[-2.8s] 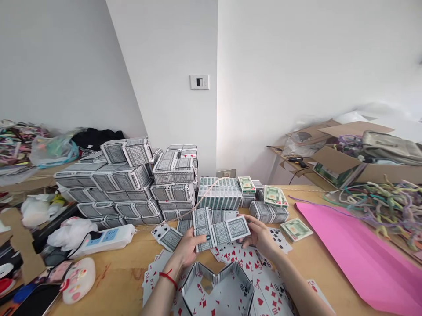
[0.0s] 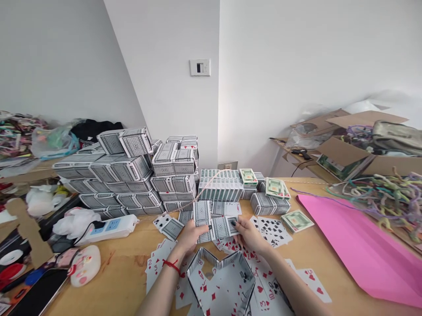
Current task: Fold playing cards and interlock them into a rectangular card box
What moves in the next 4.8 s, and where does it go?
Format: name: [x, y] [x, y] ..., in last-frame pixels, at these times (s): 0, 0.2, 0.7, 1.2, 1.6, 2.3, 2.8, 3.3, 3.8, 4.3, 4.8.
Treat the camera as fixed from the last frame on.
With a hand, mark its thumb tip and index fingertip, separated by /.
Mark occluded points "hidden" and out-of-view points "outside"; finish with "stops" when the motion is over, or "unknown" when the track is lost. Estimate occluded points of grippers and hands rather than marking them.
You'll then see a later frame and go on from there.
flat playing card: [231, 226] [233, 225] [235, 225] [224, 230] [234, 216] [250, 224] stops
folded playing card: hidden hidden hidden hidden hidden [232, 210] [234, 213] [226, 216] [221, 220] [224, 218] [227, 214]
left hand: [212, 228]/[213, 224] [212, 229]/[213, 224] [210, 228]/[210, 224] [218, 231]/[219, 222] [214, 229]/[215, 222] [210, 226]/[212, 221] [212, 227]/[213, 220] [213, 226]/[214, 216] [213, 225]/[215, 215] [214, 226]/[216, 216] [214, 230]/[216, 220]
right hand: [233, 220]/[236, 231] [235, 221]/[240, 232] [240, 219]/[245, 229] [231, 224]/[234, 234] [241, 215]/[243, 223] [243, 216]/[243, 211] [235, 218]/[232, 204] [224, 223]/[221, 208] [222, 228]/[218, 209] [224, 223]/[225, 202] [233, 211]/[220, 215]

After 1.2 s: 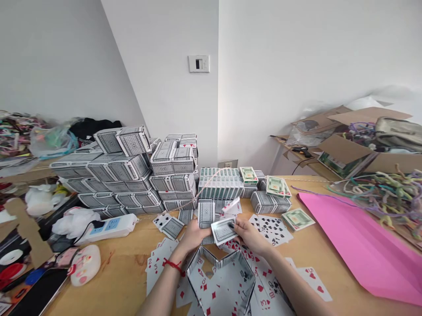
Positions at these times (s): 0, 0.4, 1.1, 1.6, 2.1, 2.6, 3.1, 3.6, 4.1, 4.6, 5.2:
flat playing card: [224, 230] [235, 215] [251, 223] stops
folded playing card: hidden hidden [232, 209] [234, 212] [226, 215] [221, 219] [224, 217] [227, 213] [227, 216] [227, 219] [224, 222]
left hand: [218, 231]/[218, 221] [214, 228]/[215, 222] [210, 226]/[212, 221] [212, 226]/[213, 220] [213, 225]/[214, 215] [213, 225]/[215, 215] [214, 226]/[216, 215] stops
right hand: [231, 223]/[234, 233] [241, 214]/[243, 222] [244, 215]/[243, 210] [235, 217]/[232, 203] [224, 222]/[221, 208] [222, 228]/[218, 209] [224, 222]/[225, 201] [233, 211]/[220, 215] unknown

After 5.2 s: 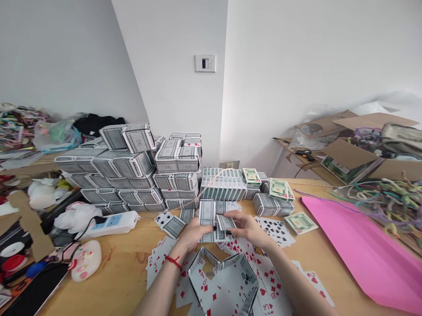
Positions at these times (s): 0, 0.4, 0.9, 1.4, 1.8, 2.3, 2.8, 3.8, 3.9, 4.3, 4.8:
interlocked folded-card panel: [210, 222] [209, 222] [209, 221] [213, 222] [214, 231] [215, 238] stops
folded playing card: [226, 222] [227, 221] [225, 222] [235, 210] [231, 215] [221, 224] [222, 219] [222, 219] [222, 219] [222, 220] [221, 223]
left hand: [216, 228]/[218, 219] [216, 228]/[218, 219] [217, 226]/[217, 216] [216, 226]/[215, 215] [213, 225]/[215, 214] [218, 228]/[216, 212] [220, 233]/[218, 212] [218, 230]/[216, 211] [218, 230]/[216, 211] [218, 229]/[216, 211] [218, 228]/[216, 217]
right hand: [229, 231]/[223, 216] [230, 230]/[225, 215] [238, 225]/[228, 216] [247, 213]/[238, 206] [240, 217]/[232, 208] [229, 229]/[222, 218] [230, 217]/[224, 210] [226, 222]/[222, 215] [226, 223]/[223, 215] [226, 224]/[222, 217] [227, 221]/[217, 225]

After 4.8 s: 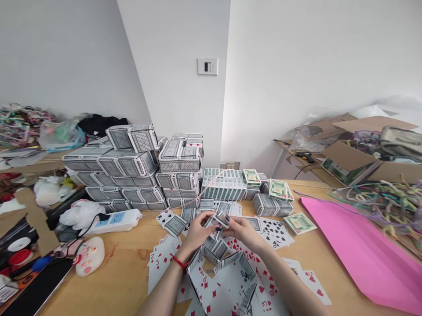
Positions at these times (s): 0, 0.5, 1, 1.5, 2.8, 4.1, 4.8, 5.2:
right hand: [227, 220]/[217, 224] [218, 236]/[214, 219] [222, 226]/[213, 215] [224, 224]/[219, 217] [225, 220]/[220, 219] [226, 217]/[221, 221] stops

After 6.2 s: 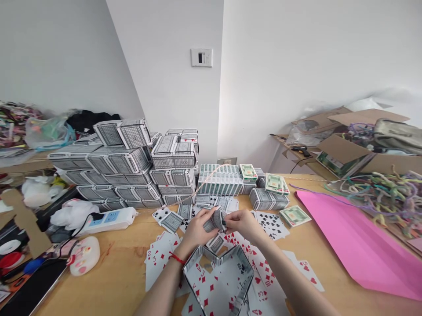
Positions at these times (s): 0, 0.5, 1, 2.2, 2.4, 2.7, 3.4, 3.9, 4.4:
interlocked folded-card panel: [212, 231] [212, 230] [212, 231] [208, 219] [207, 217] [206, 216] stops
folded playing card: [219, 219] [220, 216] [222, 214] [228, 208] [228, 212] [226, 217] [228, 219] stops
left hand: [215, 229]/[217, 207] [216, 227]/[216, 206] [213, 221]/[216, 209] [202, 211]/[201, 201] [199, 209]/[198, 202] [198, 208]/[198, 203] stops
right hand: [225, 222]/[225, 228] [228, 219]/[220, 222] [231, 214]/[229, 218] [234, 206]/[234, 209] [234, 210]/[237, 215] [230, 219]/[231, 219] [234, 219]/[234, 221] [232, 220]/[233, 221] [232, 222]/[230, 222]

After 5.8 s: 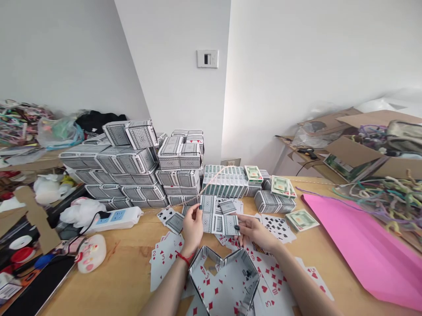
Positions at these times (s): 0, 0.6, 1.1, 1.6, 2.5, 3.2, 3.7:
interlocked folded-card panel: [210, 217] [212, 217] [213, 218] [214, 218] [221, 217] [222, 219] [212, 211]
folded playing card: [230, 225] [226, 225] [225, 226] [225, 226] [214, 228] [216, 233] [210, 227]
left hand: [200, 210]/[200, 206] [201, 210]/[202, 206] [202, 210]/[202, 209] [202, 209]/[203, 210] [213, 214]/[213, 206] [214, 215]/[212, 202] [209, 212]/[197, 201]
right hand: [236, 228]/[228, 217] [231, 230]/[225, 221] [228, 230]/[223, 220] [228, 228]/[223, 220] [242, 212]/[240, 201] [235, 216]/[233, 211] [245, 214]/[243, 206]

